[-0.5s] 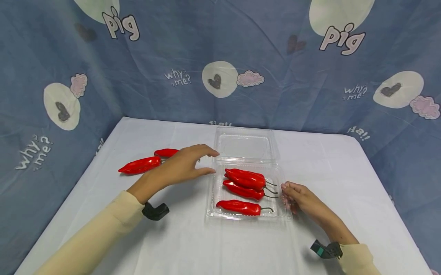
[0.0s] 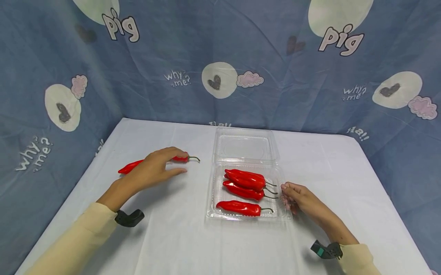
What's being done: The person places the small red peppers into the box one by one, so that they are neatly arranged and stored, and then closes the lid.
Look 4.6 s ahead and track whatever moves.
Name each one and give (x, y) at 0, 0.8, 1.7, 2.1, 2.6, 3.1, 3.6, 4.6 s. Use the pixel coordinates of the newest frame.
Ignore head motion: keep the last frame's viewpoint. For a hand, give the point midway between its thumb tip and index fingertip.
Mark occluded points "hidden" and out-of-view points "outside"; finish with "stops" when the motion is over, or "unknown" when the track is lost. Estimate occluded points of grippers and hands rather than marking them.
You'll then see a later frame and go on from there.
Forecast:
small red pepper: (135, 165) (143, 165) (144, 168) (153, 168) (174, 171) (199, 175) (216, 180) (246, 195)
left hand: (181, 165) (149, 165) (150, 168) (158, 167) (178, 172) (204, 177) (221, 182) (250, 197)

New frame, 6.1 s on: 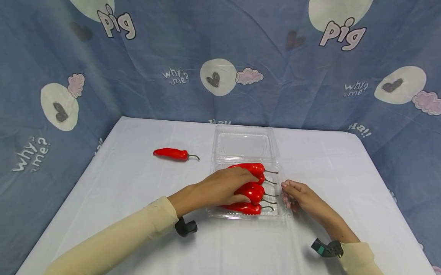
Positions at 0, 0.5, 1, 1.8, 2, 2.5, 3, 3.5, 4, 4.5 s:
small red pepper: (172, 154) (172, 154) (172, 154) (174, 153) (174, 153) (173, 156) (172, 156) (181, 158) (196, 166) (212, 176)
left hand: (246, 191) (224, 171) (200, 159) (174, 153) (173, 155) (175, 159) (174, 159) (183, 162) (198, 170) (214, 180)

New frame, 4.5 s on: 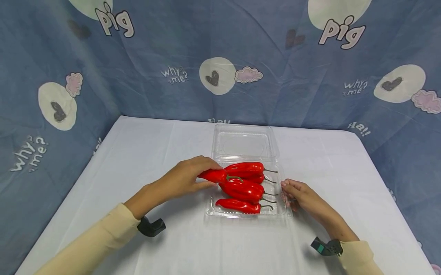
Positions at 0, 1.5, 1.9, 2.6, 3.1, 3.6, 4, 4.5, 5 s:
small red pepper: (211, 176) (249, 205) (244, 205) stops
clear plastic box with hinged lid: (246, 171) (246, 171) (246, 171) (246, 171) (245, 171) (247, 169) (246, 164) (248, 170) (248, 186)
left hand: (213, 180) (247, 195) (215, 149) (206, 140) (210, 141) (210, 138) (208, 135) (206, 149) (204, 174)
right hand: (276, 190) (277, 190) (280, 193) (280, 212) stops

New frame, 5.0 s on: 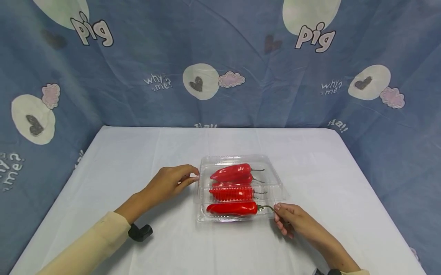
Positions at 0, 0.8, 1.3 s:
left hand: (192, 179) (189, 184) (189, 205)

